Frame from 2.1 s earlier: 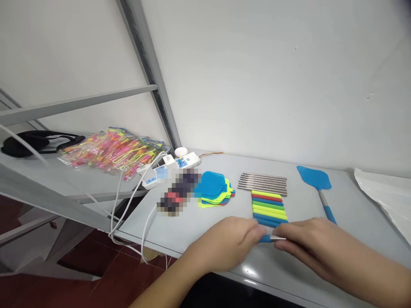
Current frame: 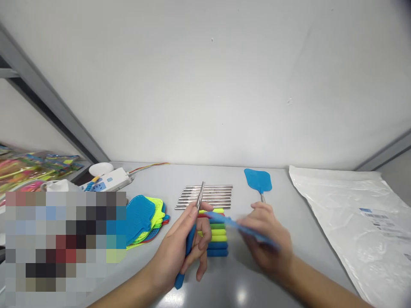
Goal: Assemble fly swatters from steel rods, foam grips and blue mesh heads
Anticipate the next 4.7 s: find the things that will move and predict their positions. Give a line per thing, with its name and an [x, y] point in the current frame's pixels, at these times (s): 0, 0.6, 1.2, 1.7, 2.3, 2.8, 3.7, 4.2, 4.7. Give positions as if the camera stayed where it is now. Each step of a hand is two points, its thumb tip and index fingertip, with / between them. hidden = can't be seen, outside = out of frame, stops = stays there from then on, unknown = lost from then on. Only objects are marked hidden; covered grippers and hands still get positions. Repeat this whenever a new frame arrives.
blue foam grip: [187, 252] hidden hidden [201, 266] [190, 281] [194, 286] outside outside outside
telescopic steel rod: [200, 197] [227, 228] [228, 230] [228, 231] [225, 234] [222, 239] [241, 225] [257, 218] [263, 217]
blue mesh swatter head: [247, 231] [257, 197] [256, 194] [259, 193] [256, 196] [248, 205] [298, 164] [332, 153] [348, 149]
left hand: [200, 208]/[212, 209] [226, 240]/[233, 255] [225, 242]/[232, 258] [220, 235]/[229, 263] [222, 238]/[228, 259] [221, 235]/[231, 263] [224, 243]/[220, 271] [224, 246]/[217, 274] [226, 250]/[215, 277]
right hand: [245, 228]/[237, 225] [254, 196]/[252, 214] [253, 196]/[255, 218] [255, 196]/[257, 216] [249, 203]/[257, 229] [229, 225]/[237, 257] [252, 199]/[257, 229] [242, 215]/[253, 250] [235, 221]/[245, 252]

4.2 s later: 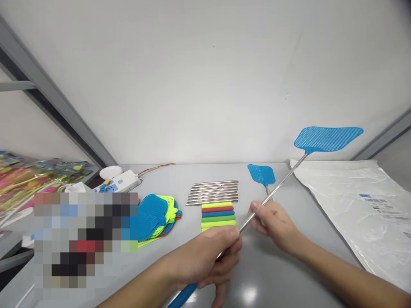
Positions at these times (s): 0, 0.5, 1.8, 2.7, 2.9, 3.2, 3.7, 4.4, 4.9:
blue foam grip: [186, 293] [182, 295] [177, 277] [221, 241] [217, 236] [214, 235] [209, 228] [220, 236] [212, 230]
telescopic steel rod: [265, 203] [271, 202] [301, 186] [315, 186] [308, 181] [303, 186] [289, 190] [271, 206] [254, 202]
blue mesh swatter head: [328, 139] [340, 134] hidden [393, 130] [389, 122] [388, 133] [373, 147] [331, 169] [298, 171]
left hand: [238, 230]/[234, 253] [239, 233]/[232, 257] [240, 235]/[225, 262] [237, 225]/[240, 249] [234, 221]/[238, 245] [230, 222]/[234, 243] [227, 217]/[229, 236] [235, 221]/[238, 244] [228, 212]/[233, 234]
right hand: [251, 202]/[264, 233] [245, 208]/[256, 235] [259, 200]/[270, 227] [266, 198]/[239, 199] [282, 185]/[253, 179] [281, 183]/[257, 179] [300, 166]/[279, 161] [286, 177]/[265, 176] [289, 173]/[266, 170]

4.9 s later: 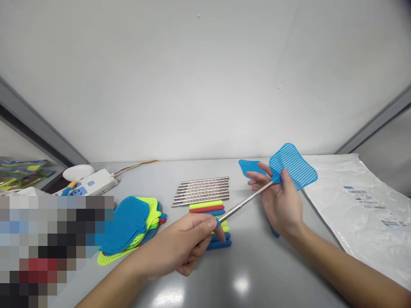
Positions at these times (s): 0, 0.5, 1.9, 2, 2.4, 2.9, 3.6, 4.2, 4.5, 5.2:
blue foam grip: [199, 236] [209, 242] [279, 216] [284, 220] [275, 218] [269, 220] [263, 227] [270, 225] [272, 230] [266, 247]
telescopic steel rod: [245, 202] [243, 216] [273, 190] [275, 191] [272, 191] [258, 192] [255, 190] [259, 193] [262, 194] hidden
blue mesh swatter head: [292, 167] [288, 183] [269, 169] [267, 169] [270, 170] [252, 169] [252, 173] [254, 171] [257, 172] [255, 176]
assembled blue fly swatter: [256, 177] [256, 177] [256, 177] [256, 177] [256, 177] [256, 177] [243, 196] [255, 201] [256, 199] [243, 206]
blue foam grip: [218, 246] [218, 246] [218, 246] [218, 246] [218, 246] [218, 246] [218, 246] [218, 246] [220, 256] [225, 280]
left hand: [218, 216]/[223, 239] [226, 223]/[232, 248] [191, 205]/[199, 204] [192, 204]/[199, 204] [189, 199]/[197, 199] [189, 199]/[196, 200] [188, 199]/[195, 201] [270, 257]/[263, 233] [275, 247]/[265, 232] [236, 290]/[221, 283]
right hand: [282, 169]/[258, 166] [267, 191]/[239, 183] [271, 200]/[272, 193] [273, 201]/[274, 194] [268, 192]/[274, 199] [260, 190]/[265, 203] [244, 197]/[253, 207] [261, 199]/[263, 201] [263, 201]/[264, 202] [227, 193]/[232, 199]

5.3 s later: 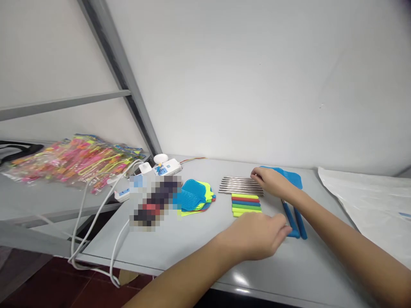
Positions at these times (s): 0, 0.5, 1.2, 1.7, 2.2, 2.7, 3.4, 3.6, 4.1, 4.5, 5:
blue foam grip: [283, 232] [259, 230] [264, 243] [265, 233] [268, 229] [265, 233] [213, 225] [205, 227] [205, 228] [207, 225] [191, 203]
telescopic steel rod: hidden [242, 179] [291, 173] [308, 184] [303, 194] [281, 219] [216, 209] [205, 211] [197, 214] [204, 212] [230, 219]
left hand: [286, 233]/[274, 235] [270, 249]/[267, 230] [274, 257]/[277, 244] [281, 247]/[267, 240] [279, 245]/[258, 237] [278, 244]/[256, 243] [230, 215]/[234, 216] [222, 226]/[222, 215] [208, 233]/[214, 231] [210, 234]/[213, 235] [178, 185]/[188, 191]
right hand: [253, 176]/[253, 180] [242, 177]/[241, 180] [287, 167]/[284, 179] [304, 173]/[302, 194] [293, 187]/[296, 214] [270, 214]/[260, 203] [214, 180]/[223, 209] [202, 182]/[213, 210] [189, 194]/[200, 222] [197, 188]/[205, 214] [241, 221]/[231, 219]

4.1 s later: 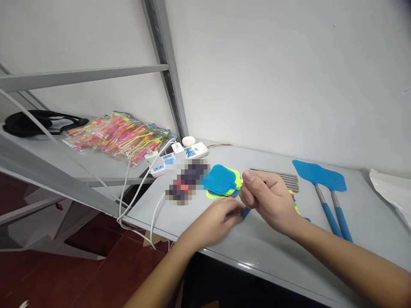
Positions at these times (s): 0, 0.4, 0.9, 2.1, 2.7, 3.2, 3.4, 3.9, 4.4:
blue foam grip: [246, 211] [248, 208] [247, 182] [258, 197] [258, 216] [252, 224] [246, 219] [235, 227] [245, 223]
telescopic steel rod: [252, 195] [256, 194] [279, 207] [269, 213] [283, 221] [272, 221] [263, 217] [253, 230] [255, 221]
left hand: [243, 217]/[248, 216] [244, 218]/[247, 219] [232, 162]/[238, 170] [236, 162]/[250, 181] [241, 212]/[236, 225] [249, 232]/[238, 239] [239, 208]/[239, 222] [221, 186]/[241, 214] [252, 213]/[250, 224]
right hand: [245, 172]/[252, 204] [251, 168]/[254, 196] [298, 210]/[279, 207] [261, 211]/[260, 225] [282, 228]/[286, 235] [270, 226]/[278, 231] [262, 222]/[272, 228] [254, 233]/[263, 244] [253, 222]/[260, 228]

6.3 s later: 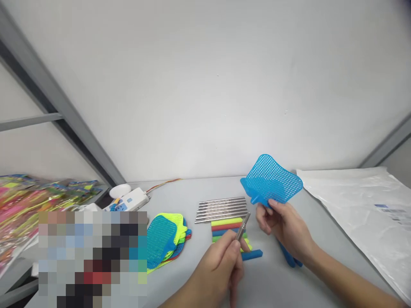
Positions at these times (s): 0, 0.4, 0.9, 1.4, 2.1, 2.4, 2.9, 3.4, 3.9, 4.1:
blue foam grip: hidden hidden hidden [221, 274] [211, 273] [209, 280] [204, 277] outside outside outside
telescopic steel rod: [243, 227] [241, 225] [243, 228] [244, 230] [245, 228] [241, 234] [238, 232] [240, 250] [250, 247] [256, 233]
blue mesh swatter head: [271, 181] [273, 186] [267, 188] [275, 193] [274, 196] [269, 201] [265, 203] [271, 206] [292, 198] [311, 176]
left hand: [239, 240]/[246, 251] [237, 240]/[244, 252] [238, 241]/[244, 256] [237, 238]/[245, 264] [239, 232]/[244, 263] [240, 240]/[235, 266] [233, 239]/[234, 263] [243, 245]/[243, 275] [245, 250]/[248, 283] [244, 248]/[241, 279]
right hand: [268, 199]/[272, 220] [267, 208]/[272, 233] [262, 207]/[275, 231] [266, 213]/[285, 228] [264, 212]/[280, 228] [258, 216]/[279, 236] [247, 222]/[262, 243] [249, 222]/[267, 242] [246, 229]/[254, 249] [270, 196]/[271, 216]

